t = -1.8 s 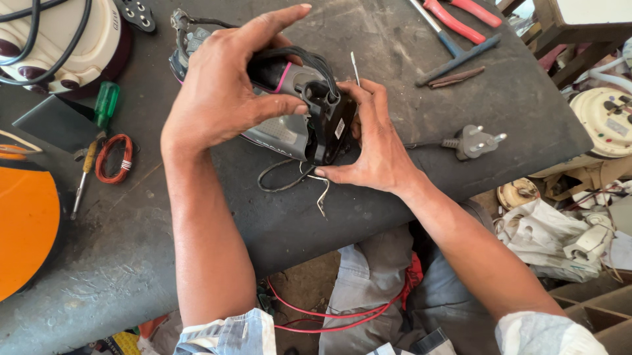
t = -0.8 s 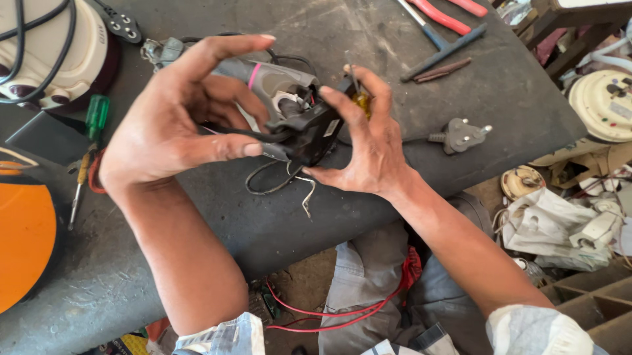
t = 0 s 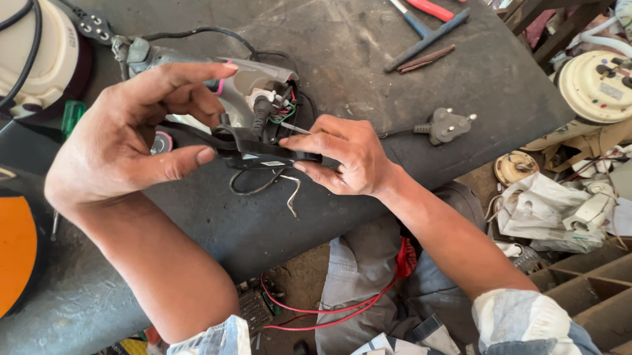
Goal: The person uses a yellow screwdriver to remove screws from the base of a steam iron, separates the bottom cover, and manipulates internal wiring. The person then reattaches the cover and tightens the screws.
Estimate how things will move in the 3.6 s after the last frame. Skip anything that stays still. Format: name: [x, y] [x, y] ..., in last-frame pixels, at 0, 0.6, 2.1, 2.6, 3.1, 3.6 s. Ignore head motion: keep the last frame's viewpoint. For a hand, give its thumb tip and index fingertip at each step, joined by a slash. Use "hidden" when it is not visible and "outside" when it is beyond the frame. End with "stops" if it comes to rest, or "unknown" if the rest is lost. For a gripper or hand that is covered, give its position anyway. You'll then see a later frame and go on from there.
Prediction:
black plastic iron cover: [262, 155] [261, 163] [192, 156] [186, 154] [186, 159] [179, 160]
yellow screwdriver: [312, 134] [324, 162] [333, 102] stops
left hand: [210, 164]/[224, 70] [216, 165]/[220, 61] [176, 130]/[206, 52] [168, 106]/[194, 46] [170, 111]/[191, 53] [153, 113]/[173, 86]
right hand: [298, 162]/[289, 143] [295, 179]/[291, 152] [328, 108]/[318, 83] [285, 146]/[291, 127] [292, 198]/[274, 170] [302, 177]/[279, 165]

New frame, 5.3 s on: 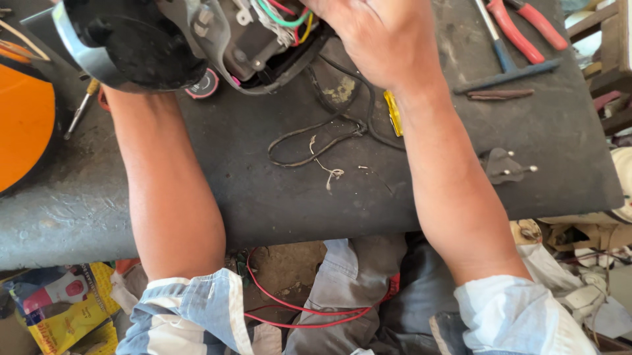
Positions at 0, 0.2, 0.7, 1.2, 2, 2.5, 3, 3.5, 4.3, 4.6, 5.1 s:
grey and pink steam iron: [252, 25] [250, 27] [268, 76] [274, 73] stops
black plastic iron cover: [133, 44] [140, 49] [210, 85] [204, 131] [198, 144] [198, 136] [201, 136] [206, 152] [195, 156] [189, 150] [189, 139]
left hand: [180, 8]/[197, 0] [187, 2]/outside [220, 1]/outside [225, 78]/[259, 44] [181, 130]/[152, 74] [196, 112]/[163, 72] [217, 118]/[182, 76] [193, 138]/[171, 83] [108, 137]/[145, 95] [104, 131]/[158, 108] [93, 115]/[181, 85]
right hand: outside [311, 18]/outside [336, 137]/[327, 121] [318, 189]/[302, 171] [333, 196]/[308, 183] [305, 175]/[299, 142] [313, 162]/[315, 159] [306, 155]/[316, 137] [305, 187]/[292, 164] stops

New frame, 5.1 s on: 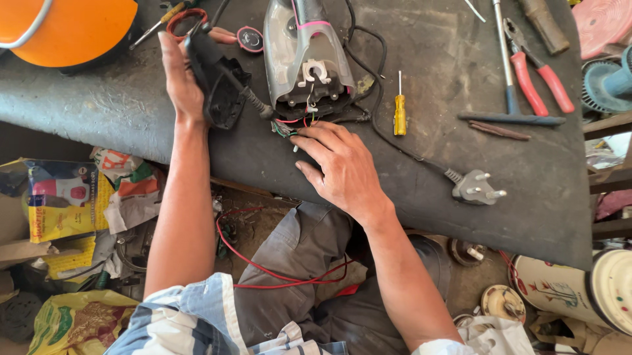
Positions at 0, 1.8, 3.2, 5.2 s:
grey and pink steam iron: [305, 47] hidden [313, 63] [329, 75]
black plastic iron cover: [218, 84] [247, 108] stops
right hand: [300, 167]/[295, 139] [312, 162]/[313, 137] [307, 173]/[310, 159] [587, 315]/[594, 300]

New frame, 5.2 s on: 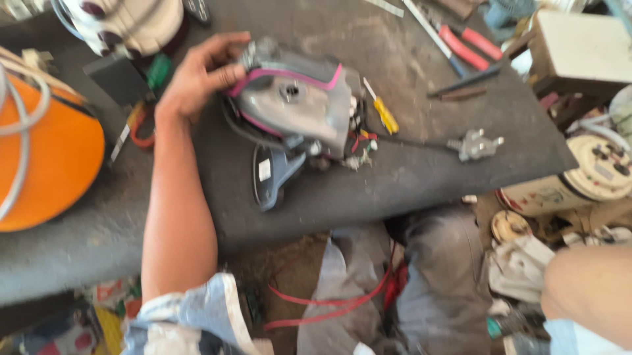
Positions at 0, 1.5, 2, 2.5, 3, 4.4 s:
grey and pink steam iron: [291, 103] [292, 114] [296, 114] [299, 118] [278, 122] [263, 124]
yellow screwdriver: [383, 111] [383, 111] [382, 114] [425, 76] [385, 112] [340, 136]
left hand: [245, 74]/[248, 40] [251, 104]/[252, 61] [231, 73]/[249, 55] [251, 128]/[246, 71] [234, 136]/[234, 75] [222, 136]/[221, 77]

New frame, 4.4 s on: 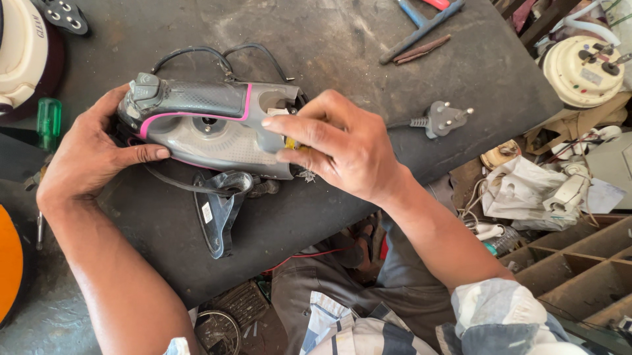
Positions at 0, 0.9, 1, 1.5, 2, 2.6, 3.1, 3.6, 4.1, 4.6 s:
yellow screwdriver: [293, 141] [299, 140] [300, 139] [300, 145] [297, 147] [302, 152] [355, 125] [313, 159] [318, 148] [318, 146]
right hand: [278, 158]/[270, 124] [284, 157]/[272, 122] [290, 158]/[271, 119] [295, 159]/[276, 122] [295, 159]/[276, 122] [291, 162]/[275, 130] [317, 133]/[312, 121] [300, 164]/[306, 156] [299, 159]/[294, 148] [299, 157]/[297, 144]

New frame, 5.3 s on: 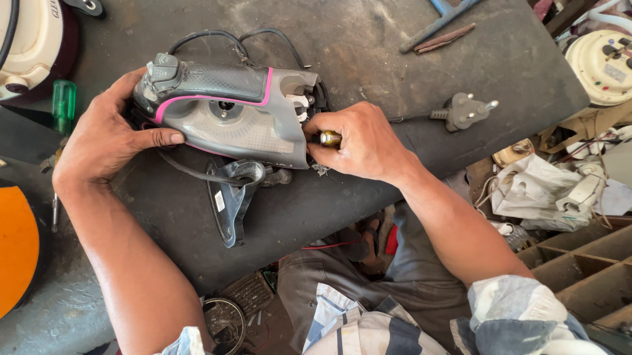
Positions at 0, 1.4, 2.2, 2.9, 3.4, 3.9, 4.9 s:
grey and pink steam iron: [228, 110] [259, 103] [288, 87] [292, 79] [291, 81] [291, 81] [264, 99]
yellow screwdriver: [329, 138] [350, 126] [378, 106] [385, 98] [382, 101] [382, 102] [360, 122]
left hand: [185, 144]/[159, 70] [208, 136]/[181, 62] [236, 120]/[207, 47] [240, 114]/[211, 42] [240, 114]/[211, 43] [239, 117]/[210, 43] [216, 133]/[189, 57]
right hand: [310, 149]/[308, 138] [334, 140]/[332, 123] [359, 122]/[355, 101] [365, 112]/[363, 95] [362, 114]/[359, 96] [363, 116]/[357, 96] [339, 132]/[334, 117]

